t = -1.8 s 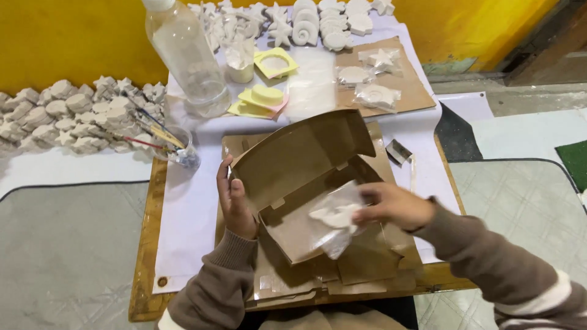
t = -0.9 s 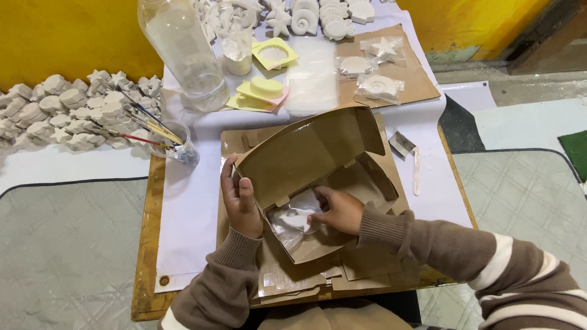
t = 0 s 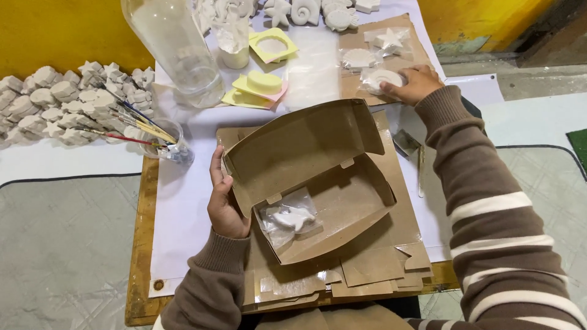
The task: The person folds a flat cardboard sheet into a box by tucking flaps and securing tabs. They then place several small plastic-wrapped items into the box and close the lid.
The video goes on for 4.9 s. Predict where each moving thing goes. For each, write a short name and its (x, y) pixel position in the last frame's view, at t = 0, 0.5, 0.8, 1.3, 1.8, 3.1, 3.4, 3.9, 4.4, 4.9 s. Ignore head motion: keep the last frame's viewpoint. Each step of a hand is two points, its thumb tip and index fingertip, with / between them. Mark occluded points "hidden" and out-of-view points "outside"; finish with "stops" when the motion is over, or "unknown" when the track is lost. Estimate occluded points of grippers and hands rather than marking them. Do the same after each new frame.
plastic-wrapped plaster spiral shell: (382, 81) (376, 79) (380, 81) (405, 95) (338, 197) (348, 189) stops
plastic-wrapped plaster starfish: (390, 39) (390, 39) (390, 39) (390, 39) (390, 39) (390, 39) (390, 39) (388, 41) (391, 47) (395, 51)
right hand: (381, 82)/(400, 73) (375, 89)/(392, 70) (374, 93)/(391, 80) (416, 102)/(400, 90) (343, 203)/(340, 184) (376, 129)/(359, 112) (409, 31)/(417, 23) (387, 42)/(393, 27) (383, 55)/(400, 36) (382, 60)/(405, 41)

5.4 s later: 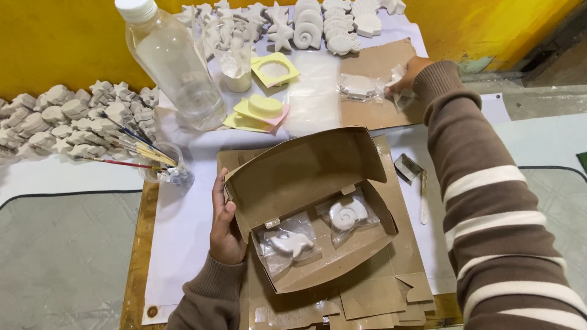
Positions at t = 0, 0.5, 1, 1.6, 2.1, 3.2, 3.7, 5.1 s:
plastic-wrapped plaster starfish: (399, 84) (401, 84) (402, 90) (346, 222) (352, 235) (360, 225) stops
plastic-wrapped plaster scallop shell: (358, 86) (358, 86) (358, 86) (358, 86) (358, 86) (354, 86) (361, 83) (299, 260)
left hand: (233, 203)/(224, 168) (234, 205)/(225, 168) (231, 202)/(222, 169) (229, 200)/(220, 169) (229, 200)/(220, 169) (231, 196)/(223, 169) (229, 194)/(228, 169) (226, 192)/(223, 167)
right hand: (383, 92)/(409, 83) (392, 90)/(406, 72) (392, 91)/(402, 86) (358, 228)/(351, 212) (359, 233)/(359, 220) (352, 89)/(360, 63) (358, 95)/(365, 88) (314, 223)/(310, 208)

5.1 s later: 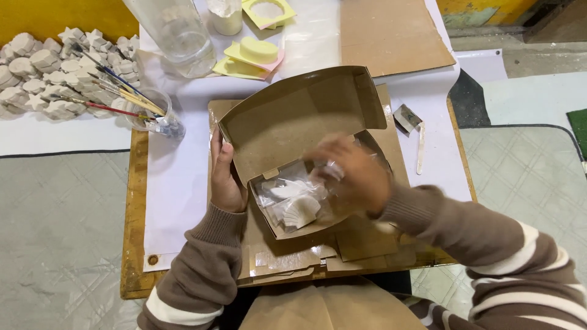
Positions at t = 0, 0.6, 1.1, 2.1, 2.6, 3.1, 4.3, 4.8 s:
brown cardboard box with lid: (304, 153) (304, 152) (305, 154) (338, 171) stops
plastic-wrapped plaster starfish: (365, 171) (365, 171) (349, 184) (362, 208) stops
clear plastic cup of paintbrushes: (159, 116) (159, 116) (159, 116) (159, 116) (165, 115) (211, 132) stops
small paint tube: hidden hidden hidden hidden hidden hidden (302, 183) (329, 177)
left hand: (224, 141)/(218, 117) (225, 142)/(219, 117) (226, 143)/(222, 116) (200, 144)/(169, 142) (189, 113)/(140, 104) (231, 130)/(210, 126) (235, 135)/(187, 120) (239, 135)/(189, 117)
right hand: (316, 175)/(311, 159) (312, 192)/(309, 187) (340, 174)/(336, 168) (447, 145)/(485, 114) (263, 163)/(247, 154) (216, 150)/(214, 149) (327, 162)/(321, 173) (348, 177)/(343, 179)

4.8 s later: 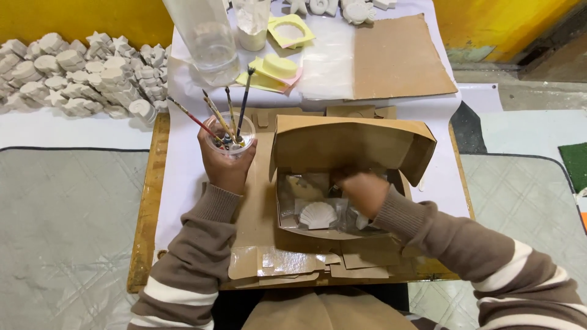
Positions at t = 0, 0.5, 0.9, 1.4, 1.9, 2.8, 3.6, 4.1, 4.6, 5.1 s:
brown cardboard box with lid: (349, 177) (349, 177) (349, 177) (349, 177) (349, 177) (351, 180) (349, 177) (351, 180) (351, 199) (346, 203)
clear plastic cup of paintbrushes: (230, 136) (232, 142) (231, 146) (221, 135) (196, 119) (206, 124) stops
wooden-handled paintbrush: (231, 114) (231, 114) (231, 114) (224, 119) (326, 164) (331, 183) hidden hidden hidden hidden
left hand: (257, 140)/(213, 119) (261, 150)/(218, 125) (257, 150)/(227, 130) (251, 139)/(206, 117) (220, 121)/(174, 109) (282, 174)/(263, 139) (294, 171)/(266, 134) (277, 173)/(268, 138) (282, 214)/(296, 193) (291, 228)/(303, 205)
right hand: (353, 189)/(348, 191) (339, 165)/(332, 160) (253, 139)/(250, 118) (228, 107)/(224, 99) (385, 171)/(387, 164) (371, 188)/(366, 187) (385, 170)/(430, 128) (420, 171)/(439, 133) (412, 212)/(421, 188) (404, 227)/(412, 214)

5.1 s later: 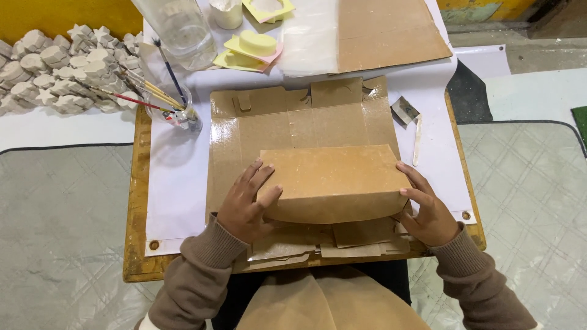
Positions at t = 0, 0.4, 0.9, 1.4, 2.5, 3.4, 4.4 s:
brown cardboard box with lid: (332, 183) (334, 182) (332, 185) (330, 182) (329, 199) (156, 229) (154, 217)
left hand: (277, 212)/(284, 188) (285, 211)/(293, 196) (303, 234)/(311, 190) (302, 220)/(326, 184) (263, 205)/(252, 174) (137, 293)/(132, 264) (131, 278)/(124, 264)
right hand: (393, 205)/(400, 191) (393, 204)/(395, 198) (374, 225)/(367, 192) (370, 209)/(342, 189) (396, 183)/(393, 168) (373, 189)/(359, 174) (381, 183)/(371, 173)

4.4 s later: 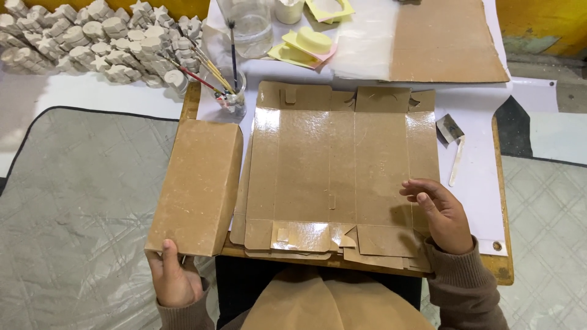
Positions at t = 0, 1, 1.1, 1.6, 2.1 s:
brown cardboard box with lid: (196, 188) (201, 178) stops
left hand: (166, 241)/(159, 227) (206, 242)/(164, 225) (208, 240)/(164, 224) (245, 258)/(223, 247) (279, 233)/(275, 215)
right hand: (419, 194)/(408, 183) (422, 193)/(414, 184) (420, 191)/(412, 185) (430, 188)/(438, 172) (430, 195)/(448, 169)

